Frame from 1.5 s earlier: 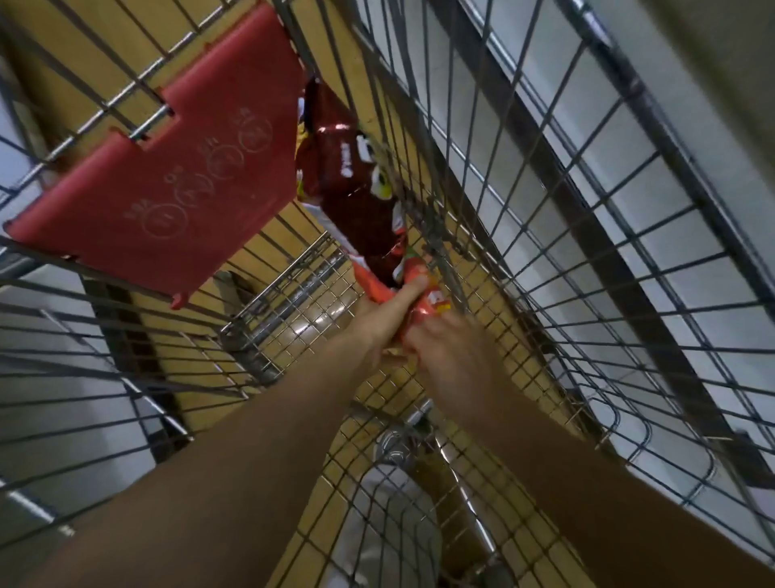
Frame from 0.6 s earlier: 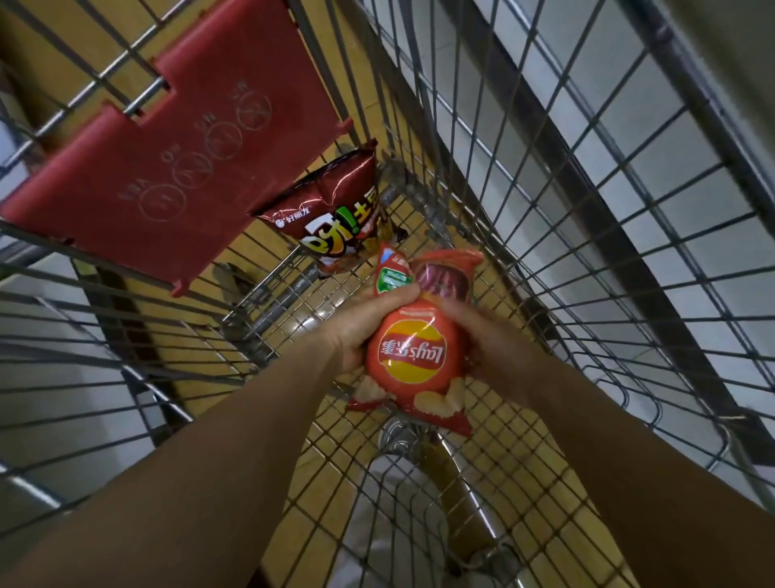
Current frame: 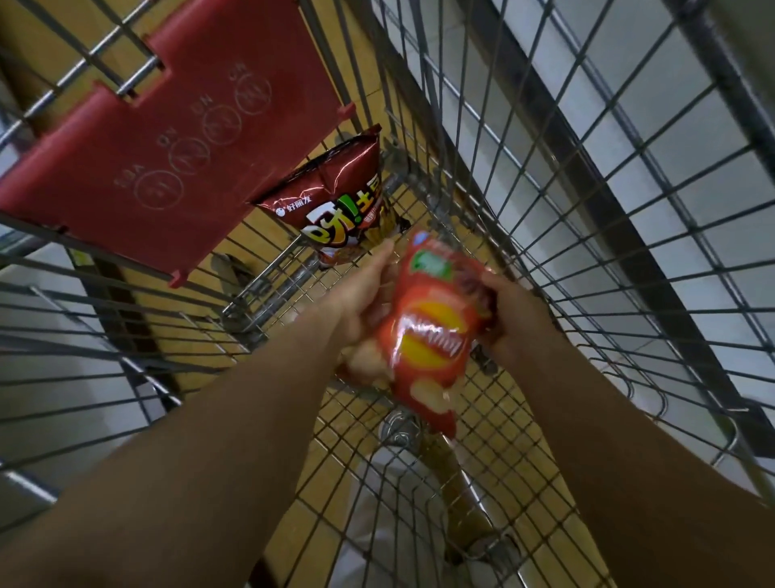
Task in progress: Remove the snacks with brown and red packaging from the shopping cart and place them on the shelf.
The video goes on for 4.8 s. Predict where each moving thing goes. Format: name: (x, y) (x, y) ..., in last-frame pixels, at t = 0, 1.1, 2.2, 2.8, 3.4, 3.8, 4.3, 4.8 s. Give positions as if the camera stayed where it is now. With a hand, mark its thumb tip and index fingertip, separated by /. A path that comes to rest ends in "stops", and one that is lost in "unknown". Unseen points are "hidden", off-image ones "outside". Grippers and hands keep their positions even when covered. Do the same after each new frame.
brown potato sticks bag: (332, 201) (332, 206) (351, 121) hidden hidden hidden hidden hidden
red Lay's chip bag: (426, 330) (446, 299) outside hidden hidden hidden hidden hidden
left hand: (404, 244)/(417, 286) (346, 253)/(328, 268) (433, 116)/(348, 88) unknown
right hand: (471, 280)/(469, 281) (427, 300)/(441, 272) unknown

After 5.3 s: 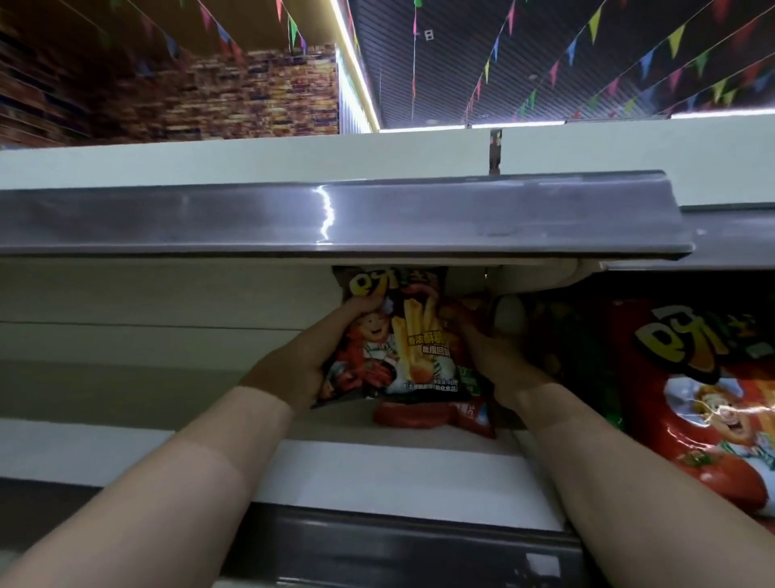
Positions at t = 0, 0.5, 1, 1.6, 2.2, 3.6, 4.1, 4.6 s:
brown potato sticks bag: (394, 337) (395, 344) (389, 345) (388, 341) (444, 342) (443, 354) stops
red Lay's chip bag: (466, 376) (468, 367) (462, 337) (458, 339) hidden hidden hidden hidden
left hand: (391, 304)/(402, 320) (392, 311)/(410, 328) (389, 312)/(407, 333) (390, 312)/(407, 328) (441, 318)/(454, 332) (422, 282)/(380, 294) (391, 262)/(427, 285) (401, 261)/(377, 266)
right hand: (438, 308)/(438, 319) (442, 347)/(430, 354) (440, 337)/(445, 331) (469, 395)/(461, 363) (478, 297)/(463, 324) (449, 336)/(489, 316) (459, 352)/(479, 363) (466, 336)/(496, 305)

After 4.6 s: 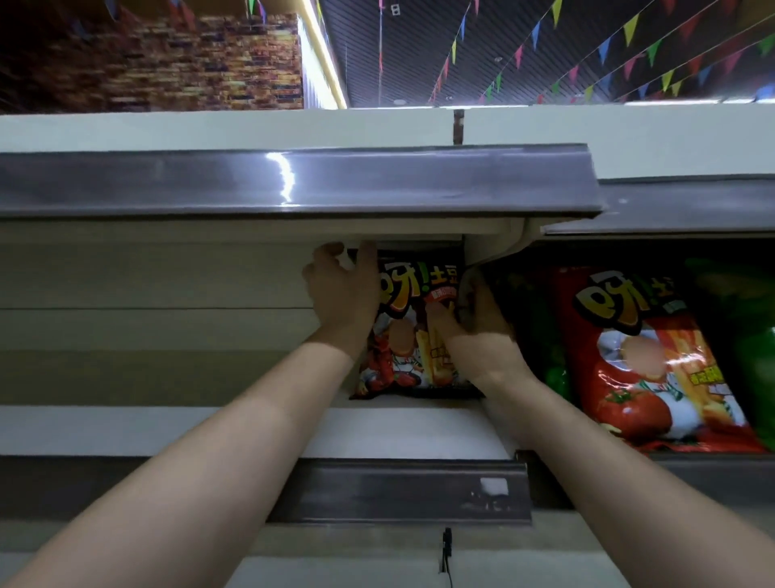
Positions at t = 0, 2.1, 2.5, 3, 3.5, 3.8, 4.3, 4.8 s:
red tomato potato sticks bag: (648, 358) (596, 347) (595, 342) (642, 348) (630, 346) (636, 345) (617, 343) (607, 345)
green Lay's chip bag: (741, 346) (741, 346) (741, 346) (758, 346) (703, 334) (727, 338) (741, 340) (755, 339)
left hand: (370, 234)/(348, 241) (539, 255)/(565, 279) (610, 310)/(581, 330) (744, 312)/(665, 275) outside/(762, 309) (739, 343)/(675, 293) (718, 348)/(644, 318) outside/(757, 300)
right hand: (432, 304)/(460, 277) (639, 322)/(647, 303) (643, 329)/(652, 310) (758, 328)/(745, 281) outside outside/(769, 326) (769, 373)/(756, 326) outside

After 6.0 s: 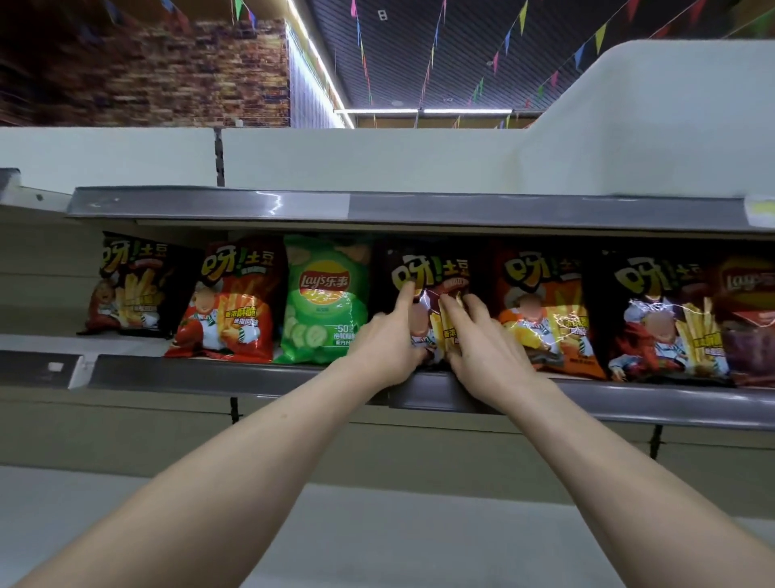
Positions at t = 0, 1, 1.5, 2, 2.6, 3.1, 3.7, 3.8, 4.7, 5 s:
orange potato sticks bag: (545, 309) (539, 307) (532, 305) stops
left hand: (427, 350)/(409, 274) (531, 334)/(519, 274) (536, 298)/(522, 277) (562, 292)/(566, 270) (535, 292)/(536, 242) (569, 289)/(553, 263) (661, 307)/(604, 297) (667, 306)/(607, 298) (757, 340)/(699, 316) (741, 338)/(703, 314)
right hand: (453, 345)/(445, 286) (542, 309)/(554, 274) (540, 315)/(554, 305) (532, 339)/(530, 317) (552, 308)/(556, 284) (579, 290)/(574, 263) (675, 321)/(681, 282) (685, 320)/(685, 281) (760, 302)/(760, 317) (750, 302)/outside

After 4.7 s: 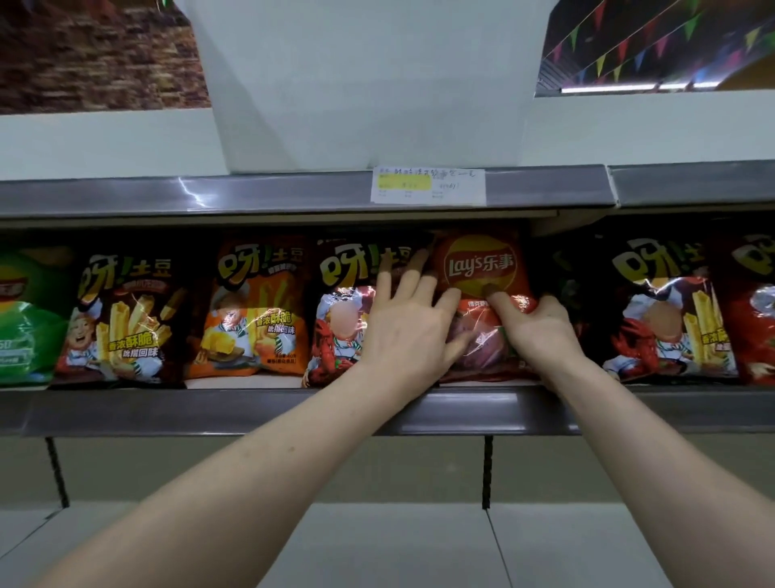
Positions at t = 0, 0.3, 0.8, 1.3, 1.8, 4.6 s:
left hand: (466, 330)/(431, 305) (450, 329)/(437, 302) (456, 342)/(416, 298) (442, 297)/(422, 272) (491, 277)/(444, 310) (452, 330)/(420, 274)
right hand: (485, 286)/(513, 302) (471, 287)/(528, 262) (435, 289)/(454, 285) (500, 282)/(510, 302) (521, 258)/(520, 287) (516, 234)/(516, 242)

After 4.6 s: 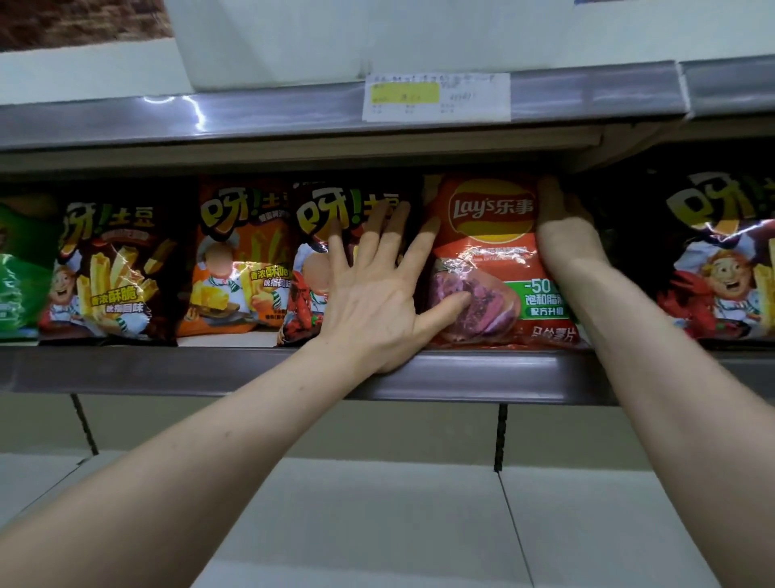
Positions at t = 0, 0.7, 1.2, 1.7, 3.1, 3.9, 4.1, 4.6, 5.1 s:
red Lay's chip bag: (499, 261) (482, 259) (488, 259) stops
left hand: (464, 285)/(429, 222) (410, 274)/(383, 225) (322, 353)/(293, 225) (762, 367)/(731, 126) (754, 300)/(714, 194) outside outside outside outside
right hand: (545, 173)/(544, 186) (421, 282)/(455, 234) (320, 375)/(355, 276) outside (749, 307)/(747, 197) outside outside outside outside

